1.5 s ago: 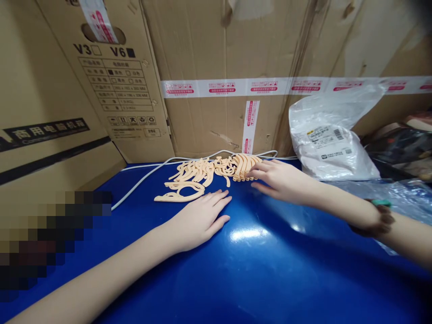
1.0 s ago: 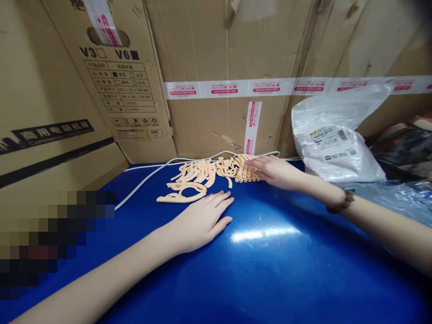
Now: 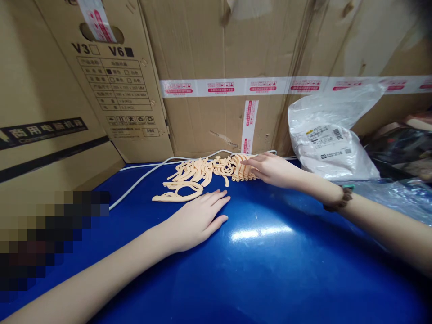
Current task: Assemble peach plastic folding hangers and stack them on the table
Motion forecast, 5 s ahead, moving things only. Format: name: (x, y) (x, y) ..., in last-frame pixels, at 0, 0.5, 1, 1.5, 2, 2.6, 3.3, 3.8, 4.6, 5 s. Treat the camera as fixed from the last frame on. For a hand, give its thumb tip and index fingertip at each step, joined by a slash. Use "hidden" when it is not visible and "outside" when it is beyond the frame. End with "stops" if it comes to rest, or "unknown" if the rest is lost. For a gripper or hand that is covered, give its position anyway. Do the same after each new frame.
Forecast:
peach plastic hanger hook: hidden hidden hidden hidden (219, 154) (244, 218) (251, 215) (249, 215) (246, 216) (245, 213)
left hand: (227, 218)/(231, 199) (228, 218)/(231, 200) (228, 219)/(231, 200) (228, 218)/(231, 199) (228, 219)/(231, 200) (220, 202)/(235, 194) (226, 211)/(233, 205) (228, 212)/(233, 206) (231, 214)/(236, 208) (229, 212)/(233, 206)
right hand: (251, 169)/(241, 163) (242, 173)/(235, 166) (214, 166)/(218, 162) unknown

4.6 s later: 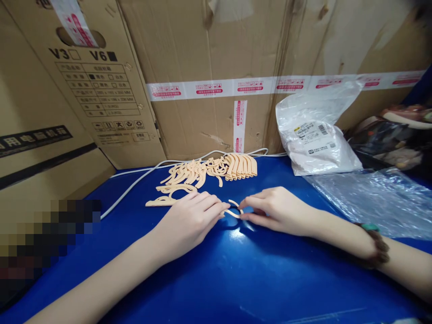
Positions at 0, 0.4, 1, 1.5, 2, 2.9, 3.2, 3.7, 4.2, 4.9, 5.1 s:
peach plastic hanger hook: (238, 214) (237, 211) (236, 212) (236, 211) (236, 211) (236, 210) (223, 184) (220, 184) (222, 181) (236, 176) (240, 177)
peach plastic hanger arm: (254, 165) (254, 165) (254, 165) (254, 165) (254, 165) (258, 161) (250, 162) (219, 235) stops
left hand: (223, 214)/(229, 208) (221, 212)/(225, 206) (220, 212)/(225, 206) (220, 211)/(225, 205) (220, 211)/(225, 205) (220, 211)/(225, 204) (208, 192)/(211, 184) (205, 190)/(209, 182) (210, 195)/(215, 187) (217, 206)/(223, 195) (214, 206)/(222, 205)
right hand: (244, 218)/(241, 212) (261, 167)/(252, 167) (260, 163)/(260, 167) (263, 163)/(264, 165) (261, 162)/(255, 160) (260, 161)/(262, 163) (249, 168)/(251, 169) (222, 239)/(221, 235) (216, 221)/(214, 225) (231, 185)/(231, 191) (236, 183)/(235, 188)

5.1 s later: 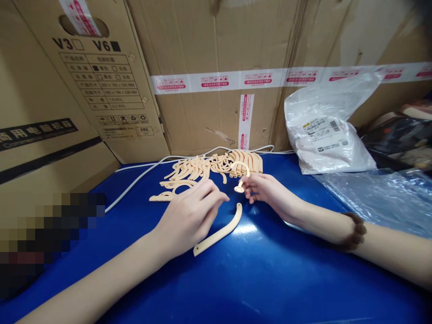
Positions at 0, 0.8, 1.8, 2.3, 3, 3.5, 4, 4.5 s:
peach plastic hanger arm: (221, 234) (212, 220) (209, 207) (210, 205) (208, 206) stops
left hand: (219, 202)/(227, 202) (226, 216)/(230, 212) (224, 207)/(228, 202) (224, 205)/(230, 197) (223, 204)/(228, 196) (223, 205)/(229, 197) (222, 205)/(230, 200) (221, 207)/(229, 204)
right hand: (242, 180)/(240, 185) (239, 187)/(235, 185) (240, 185)/(243, 182) (239, 185)/(243, 179) (238, 186)/(234, 168) (238, 186)/(236, 171) stops

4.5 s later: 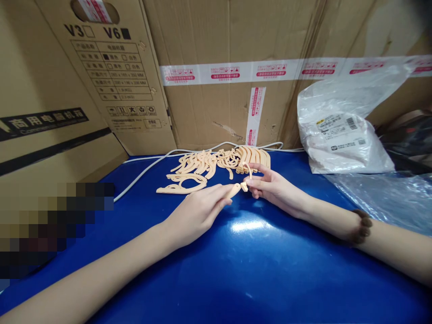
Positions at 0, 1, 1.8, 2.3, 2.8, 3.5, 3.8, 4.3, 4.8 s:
peach plastic hanger hook: (250, 173) (250, 173) (252, 176) (252, 177) (253, 179) (253, 179) (252, 180) (247, 180) (227, 170)
peach plastic hanger arm: (216, 201) (217, 199) (215, 197) (213, 197) (215, 198) (215, 198) (213, 203) (212, 218) (209, 214)
left hand: (230, 201)/(237, 199) (231, 201)/(239, 194) (232, 203)/(235, 196) (230, 205)/(233, 198) (229, 205)/(233, 200) (232, 206)/(234, 201) (230, 207)/(232, 202) (239, 210)/(240, 209) (233, 193)/(228, 192)
right hand: (248, 183)/(246, 167) (247, 183)/(244, 168) (243, 185)/(244, 168) (247, 187)/(243, 170) (251, 187)/(246, 172) (250, 187)/(245, 173) (248, 189)/(245, 174) (242, 189)/(235, 173) (271, 161)/(267, 144)

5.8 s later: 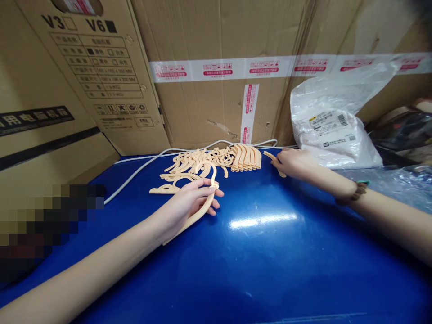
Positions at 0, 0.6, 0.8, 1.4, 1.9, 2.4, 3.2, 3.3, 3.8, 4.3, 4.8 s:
peach plastic hanger hook: (214, 170) (215, 170) (215, 170) (215, 170) (216, 171) (217, 171) (221, 173) (221, 172) (228, 181) stops
peach plastic hanger arm: (277, 162) (272, 147) (273, 149) (268, 161) (250, 183) (241, 197) (246, 195) (245, 197) (245, 203) (243, 207) (242, 207)
left hand: (218, 191)/(218, 188) (219, 191)/(218, 189) (220, 191)/(219, 188) (219, 191)/(219, 188) (219, 190)/(220, 189) (218, 186)/(223, 187) (222, 189)/(229, 191) (221, 189)/(228, 188) (228, 194)/(234, 197) (225, 197)/(232, 201) (225, 197)/(231, 200)
right hand: (273, 160)/(282, 164) (272, 149)/(271, 144) (271, 150)/(264, 143) (261, 160)/(250, 153) (239, 189)/(237, 191) (235, 197)/(254, 211) (238, 194)/(245, 201) (237, 197)/(246, 203) (233, 208)/(240, 204) (233, 212)/(241, 212) (230, 209)/(246, 215)

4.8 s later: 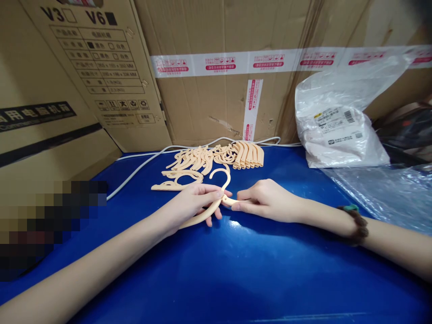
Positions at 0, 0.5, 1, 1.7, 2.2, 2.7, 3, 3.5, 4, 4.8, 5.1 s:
peach plastic hanger hook: (227, 176) (228, 175) (228, 176) (230, 177) (238, 182) (238, 181) (238, 181) (238, 180) (235, 178) stops
peach plastic hanger arm: (200, 218) (201, 217) (201, 216) (203, 216) (193, 213) (194, 210) (194, 209) (194, 207) stops
peach plastic hanger arm: (246, 204) (246, 203) (247, 203) (248, 202) (252, 202) (249, 200) (249, 198) (249, 197) (241, 175) stops
left hand: (228, 194)/(234, 197) (228, 192)/(235, 194) (226, 193)/(234, 195) (227, 193)/(231, 203) (231, 212)/(214, 216) (230, 207)/(214, 213) (232, 207)/(215, 214) (229, 206)/(215, 213) (228, 203)/(214, 211) (228, 207)/(216, 212) (230, 208)/(218, 210)
right hand: (232, 206)/(248, 212) (232, 205)/(245, 214) (231, 204)/(248, 212) (231, 204)/(255, 209) (236, 216)/(256, 205) (238, 210)/(245, 208) (247, 205)/(251, 208) (236, 210)/(248, 204) (243, 198)/(240, 194) (240, 197)/(232, 190) (238, 194)/(235, 189)

